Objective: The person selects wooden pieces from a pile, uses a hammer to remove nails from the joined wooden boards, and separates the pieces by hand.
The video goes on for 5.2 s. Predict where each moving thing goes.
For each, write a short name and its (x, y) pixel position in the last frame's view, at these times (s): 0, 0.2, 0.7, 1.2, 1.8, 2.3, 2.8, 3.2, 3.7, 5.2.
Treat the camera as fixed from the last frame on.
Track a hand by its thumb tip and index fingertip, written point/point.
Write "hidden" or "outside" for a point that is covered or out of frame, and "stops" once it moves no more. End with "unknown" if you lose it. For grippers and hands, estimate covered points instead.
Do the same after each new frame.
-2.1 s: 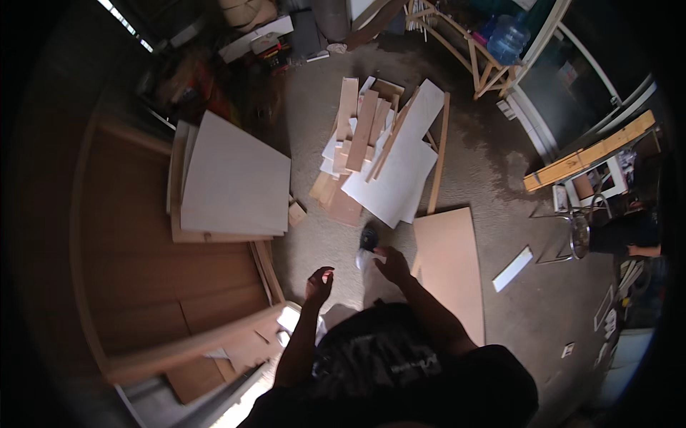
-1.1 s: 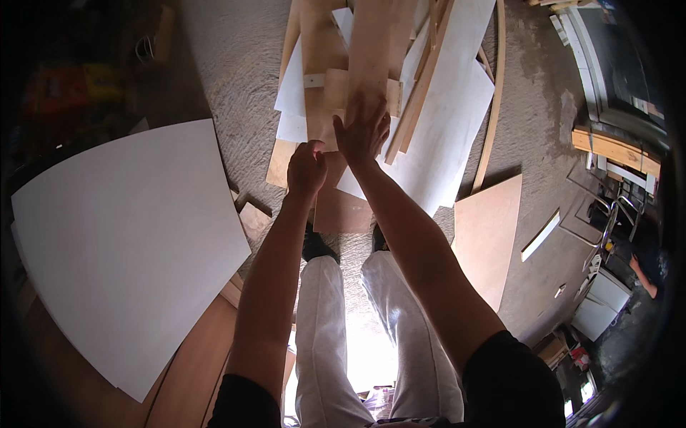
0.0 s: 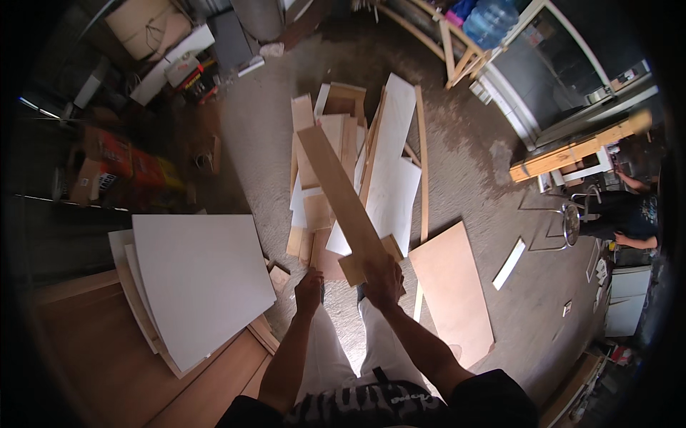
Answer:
reddish plywood plank with short wooden crosspiece: (342, 200) (348, 215) (355, 247) (450, 335) outside outside outside outside outside outside
left hand: (318, 276)/(321, 274) (318, 287)/(321, 283) (305, 293)/(311, 283) (400, 329)/(407, 325) (475, 420)/(477, 419) outside outside outside outside outside
right hand: (371, 284)/(367, 261) (384, 314)/(379, 295) (372, 346)/(373, 325) (384, 396)/(405, 379) outside outside outside outside outside outside

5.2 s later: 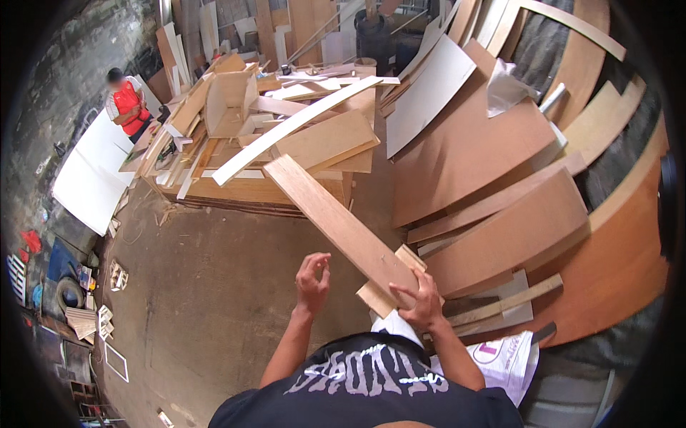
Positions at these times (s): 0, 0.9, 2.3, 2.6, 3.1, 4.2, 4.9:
reddish plywood plank with short wooden crosspiece: (340, 226) (317, 113) (300, 125) (302, 114) (296, 107) hidden hidden
left hand: (327, 265)/(329, 255) (310, 133)/(303, 123) (302, 143)/(294, 137) (311, 138)/(302, 134) (316, 164)/(313, 159) outside outside
right hand: (401, 309)/(391, 285) (380, 134)/(358, 123) (350, 128)/(331, 118) (340, 120)/(329, 111) (328, 147)/(315, 140) outside outside

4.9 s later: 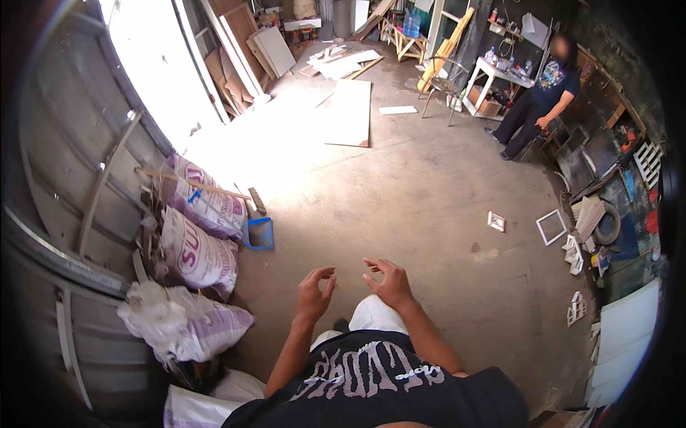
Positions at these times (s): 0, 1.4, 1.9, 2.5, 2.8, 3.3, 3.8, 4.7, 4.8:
tan plywood plank with white cleats: hidden (325, 54) (325, 54) (325, 54) (325, 54) (325, 54) (325, 54) (316, 44) (313, 41)
left hand: (334, 276)/(332, 269) (296, 64)/(297, 63) (296, 48)/(296, 48) (304, 40)/(304, 39) (302, 42)/(303, 42) (302, 51)/(302, 54) (306, 58)/(305, 61) (303, 51)/(307, 49) (301, 51)/(307, 47)
right hand: (365, 278)/(366, 261) (309, 64)/(314, 60) (312, 50)/(317, 48) (313, 43)/(319, 43) (314, 42)/(320, 42) (310, 54)/(319, 53) (314, 66)/(326, 62) (308, 57)/(315, 53) (307, 53)/(314, 49)

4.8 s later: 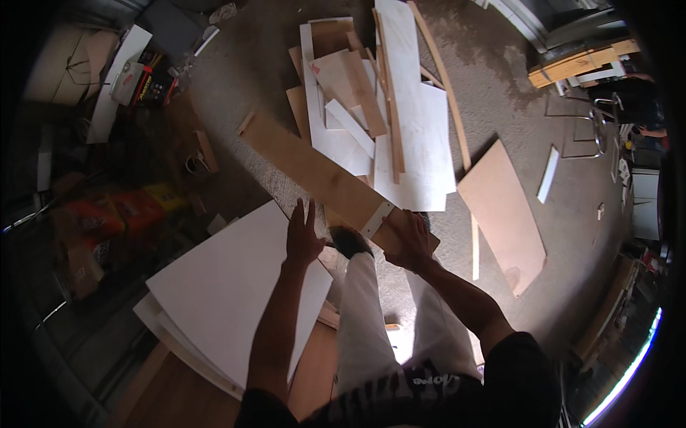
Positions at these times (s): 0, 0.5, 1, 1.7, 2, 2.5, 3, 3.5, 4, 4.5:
tan plywood plank with white cleats: (332, 184) (400, 324) (511, 350) (541, 368) (546, 375) (562, 375) (573, 369) (578, 364) (584, 365) (588, 364)
left hand: (324, 235)/(312, 199) (352, 299)/(373, 245) (466, 348)/(517, 312) (523, 360)/(546, 358) (538, 361)/(552, 364) (555, 364)/(563, 368) (568, 361)/(576, 362) (573, 360)/(578, 359) (578, 361)/(583, 360) (583, 362)/(587, 361)
right hand: (387, 250)/(386, 217) (464, 368)/(484, 338) (496, 378)/(538, 349) (505, 391)/(527, 385) (522, 390)/(533, 388) (543, 386)/(547, 388) (558, 379)/(563, 378) (564, 373)/(566, 375) (573, 373)/(574, 374) (577, 372)/(578, 372)

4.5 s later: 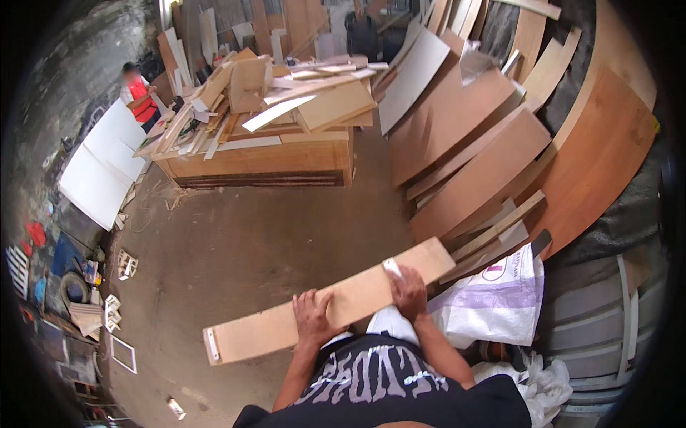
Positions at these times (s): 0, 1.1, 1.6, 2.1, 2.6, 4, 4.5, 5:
tan plywood plank with white cleats: (334, 305) (336, 108) (325, 91) (321, 96) (321, 99) (320, 88) stops
left hand: (346, 326)/(331, 294) (342, 125)/(330, 104) (332, 104)/(320, 89) (330, 108)/(316, 96) (332, 110)/(318, 98) (338, 95)/(331, 94) stops
right hand: (392, 284)/(391, 269) (366, 99)/(369, 90) (353, 86)/(354, 79) (346, 91)/(345, 85) (346, 94)/(345, 87) (355, 89)/(349, 84) (343, 91)/(332, 81) (339, 101)/(320, 93)

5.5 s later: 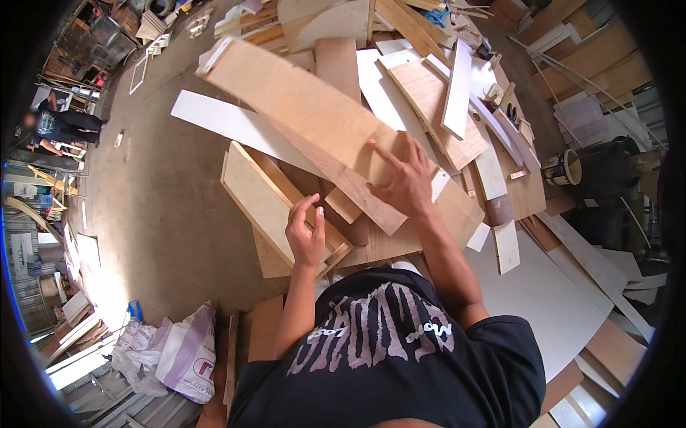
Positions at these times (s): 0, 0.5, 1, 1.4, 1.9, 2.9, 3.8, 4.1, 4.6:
reddish plywood plank with short wooden crosspiece: (332, 172) (332, 172) (332, 172) (313, 143) (300, 154) (328, 148) (380, 117) (376, 117) (382, 124)
tan plywood plank with white cleats: (348, 131) (400, 129) (386, 129) (380, 139) stops
left hand: (319, 208)/(317, 196) (349, 198)/(342, 187) (352, 203)/(343, 190) (345, 202)/(339, 189) (328, 211)/(326, 199) (316, 220)/(315, 208) (358, 204)/(356, 193) (357, 209)/(353, 199) (339, 204)/(333, 190)
right hand: (374, 185)/(371, 143) (407, 181)/(413, 147) (399, 180)/(405, 152) (358, 211)/(368, 174) (359, 218)/(368, 183) (379, 225)/(386, 195) (418, 199)/(423, 170) (423, 193)/(427, 165) (357, 199)/(358, 163)

